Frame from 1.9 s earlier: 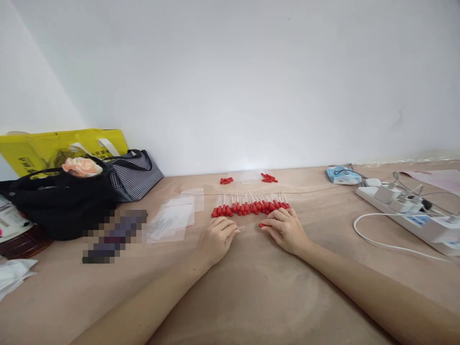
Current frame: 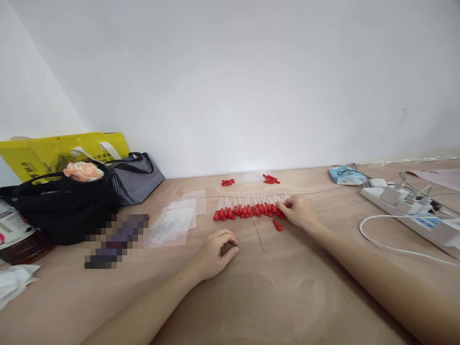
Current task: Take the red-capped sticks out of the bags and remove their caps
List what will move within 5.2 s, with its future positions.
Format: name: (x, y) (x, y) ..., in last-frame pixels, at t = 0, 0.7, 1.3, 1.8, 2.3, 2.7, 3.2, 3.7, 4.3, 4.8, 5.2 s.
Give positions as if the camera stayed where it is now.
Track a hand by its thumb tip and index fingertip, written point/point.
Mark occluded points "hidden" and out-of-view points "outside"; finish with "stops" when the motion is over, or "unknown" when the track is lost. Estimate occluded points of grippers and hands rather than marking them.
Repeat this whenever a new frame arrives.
red rubber cap: (286, 205) (254, 243) (254, 241) (256, 245) (257, 247) (276, 225) (278, 228) (274, 228) stops
clear glass stick: hidden (240, 241) (242, 240) (243, 245) (244, 247) (231, 230) (249, 226) (254, 233) stops
red rubber cap: hidden hidden hidden hidden hidden hidden hidden hidden (285, 205) (278, 202) (260, 241)
clear glass stick: hidden hidden hidden hidden hidden hidden hidden hidden (274, 198) (264, 196) (246, 242)
left hand: (236, 248)/(237, 249) (240, 246)/(246, 233) (247, 243)/(252, 239) (248, 244)/(252, 239) (248, 246)/(250, 244) (231, 231)/(232, 236) (251, 223)/(248, 223) (256, 220)/(252, 222) (248, 241)/(242, 241) (237, 241)/(237, 235) (247, 245)/(250, 238)
right hand: (280, 204)/(284, 213) (258, 242)/(256, 241) (253, 244)/(251, 237) (255, 242)/(256, 241) (259, 245)/(260, 248) (277, 228)/(272, 224) (270, 226)/(274, 226) (272, 230)/(273, 229) (276, 211)/(277, 207) (283, 209)/(278, 205) (270, 243)/(262, 240)

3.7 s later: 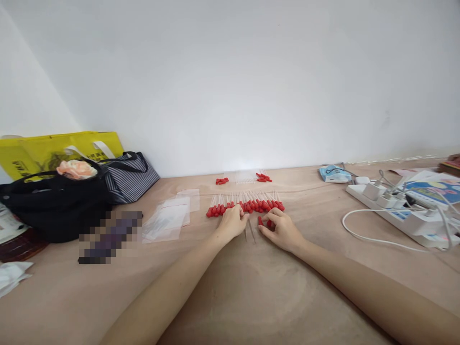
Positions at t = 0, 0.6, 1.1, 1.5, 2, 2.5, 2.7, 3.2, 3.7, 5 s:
red rubber cap: hidden (275, 203) (267, 199) (250, 236) (248, 239) (248, 241) (248, 241) (266, 224) (265, 221) (262, 221)
clear glass stick: hidden (265, 196) (255, 193) (237, 237) (237, 240) (237, 242) (237, 242) (234, 228) (239, 224) (244, 228)
left hand: (247, 217)/(243, 219) (239, 236)/(234, 236) (228, 237)/(228, 230) (238, 239)/(241, 233) (241, 241)/(243, 240) (241, 241)/(244, 242) (242, 242)/(244, 244) (235, 229)/(235, 233) (243, 222)/(240, 227) (237, 238)/(239, 230)
right hand: (262, 226)/(263, 225) (266, 208)/(268, 204) (272, 205)/(268, 202) (259, 237)/(252, 234) (251, 240)/(248, 237) (254, 239)/(257, 244) (254, 241)/(256, 245) (265, 224)/(263, 223) (265, 212)/(272, 217) (263, 206)/(262, 204)

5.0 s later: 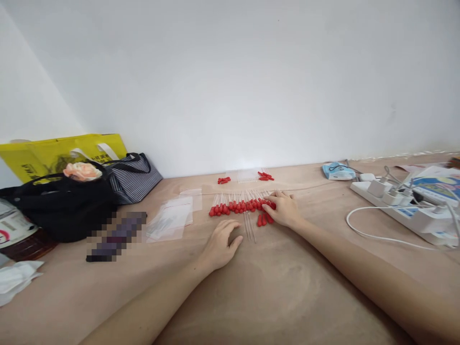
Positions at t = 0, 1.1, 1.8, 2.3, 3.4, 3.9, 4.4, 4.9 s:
red rubber cap: (270, 202) (251, 231) (249, 231) (250, 234) (269, 211) (277, 214) (277, 217) (276, 218)
clear glass stick: (264, 195) (239, 232) (239, 233) (239, 235) (232, 218) (240, 229) (245, 227) (246, 227)
left hand: (240, 237)/(242, 228) (240, 233)/(243, 229) (244, 233)/(247, 231) (243, 235)/(245, 235) (232, 222)/(234, 225) (251, 221)/(242, 222) (252, 218)/(241, 223) (232, 233)/(229, 232)
right hand: (265, 204)/(265, 202) (258, 234)/(252, 229) (254, 232)/(249, 231) (256, 235)/(251, 237) (272, 217)/(268, 213) (272, 214)/(276, 219) (275, 211)/(276, 219) (271, 208)/(272, 206)

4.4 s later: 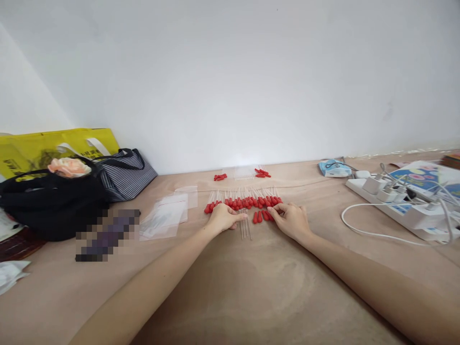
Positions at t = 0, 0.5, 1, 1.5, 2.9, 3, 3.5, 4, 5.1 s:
red rubber cap: hidden (271, 200) (271, 194) (248, 227) (245, 235) (245, 235) (255, 223) (270, 216) (264, 225)
clear glass stick: hidden (265, 193) (259, 191) (235, 230) (234, 237) (234, 236) (225, 229) (230, 227) (238, 225)
left hand: (247, 216)/(237, 221) (227, 231)/(225, 230) (226, 230)/(226, 224) (235, 232)/(238, 225) (237, 237)/(241, 237) (237, 237)/(241, 237) (222, 229)/(224, 230) (235, 218)/(235, 215) (230, 207)/(229, 202)
right hand: (270, 209)/(271, 216) (267, 206)/(268, 203) (275, 198)/(271, 197) (256, 227)/(250, 224) (251, 236)/(250, 240) (251, 236)/(250, 241) (259, 225)/(255, 223) (264, 218)/(271, 219) (262, 227)/(266, 223)

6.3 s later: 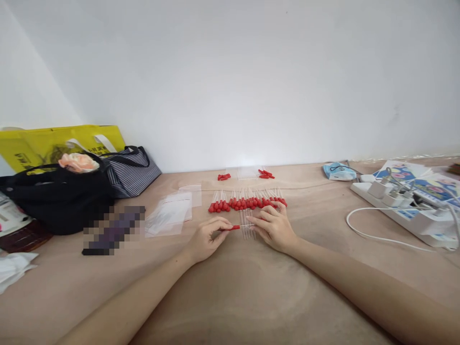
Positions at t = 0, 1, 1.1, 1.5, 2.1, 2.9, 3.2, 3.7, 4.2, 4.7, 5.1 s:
red rubber cap: (234, 228) (213, 225) (215, 221) (198, 208) hidden hidden hidden hidden hidden (203, 214) (203, 214)
clear glass stick: (247, 226) (270, 221) (260, 219) (256, 215) (239, 223) (229, 227) (229, 227) hidden hidden hidden hidden
red rubber cap: hidden hidden hidden hidden hidden hidden hidden (210, 208) (203, 203) (228, 219) (235, 219)
clear glass stick: hidden hidden hidden hidden hidden hidden hidden (215, 196) (214, 191) (245, 210) (248, 214)
left hand: (227, 231)/(233, 231) (217, 226)/(220, 226) (212, 222)/(217, 220) (199, 212)/(200, 204) (212, 214)/(210, 207) (212, 212)/(214, 205) (221, 216)/(218, 201) (216, 210)/(213, 204) (205, 205)/(205, 202) (227, 218)/(225, 214) (233, 220)/(233, 216)
right hand: (252, 227)/(246, 220) (267, 221)/(264, 223) (266, 221)/(262, 221) (263, 219)/(257, 216) (246, 235)/(249, 219) (260, 221)/(260, 217) (260, 221)/(261, 218) (260, 220)/(261, 219) (261, 219)/(261, 218) (255, 226)/(251, 211) (256, 220)/(250, 209)

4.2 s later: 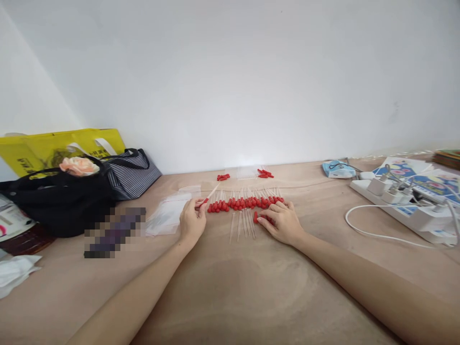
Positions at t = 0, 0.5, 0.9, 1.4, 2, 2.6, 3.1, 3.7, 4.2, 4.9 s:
red rubber cap: (202, 203) (228, 219) (234, 219) (237, 229) (225, 227) (195, 215) (195, 219) stops
clear glass stick: (213, 192) (244, 209) (247, 214) (249, 230) (251, 228) (253, 222) (246, 222) hidden hidden hidden
red-capped glass stick: hidden hidden hidden hidden hidden hidden hidden hidden (223, 202) (243, 228)
left hand: (205, 206)/(205, 202) (227, 218)/(225, 214) (232, 220)/(232, 216) (237, 230)/(240, 232) (223, 228)/(226, 232) (199, 214)/(197, 211) (244, 241)/(234, 235) (242, 239)/(233, 234) (224, 208)/(229, 205) (229, 232)/(237, 230)
right hand: (260, 219)/(260, 218) (255, 226)/(250, 211) (255, 219)/(249, 209) (252, 230)/(250, 230) (258, 228)/(259, 231) (259, 222)/(254, 221) (250, 226)/(245, 217) (248, 241)/(246, 222) (253, 236)/(252, 225) (252, 234)/(246, 223)

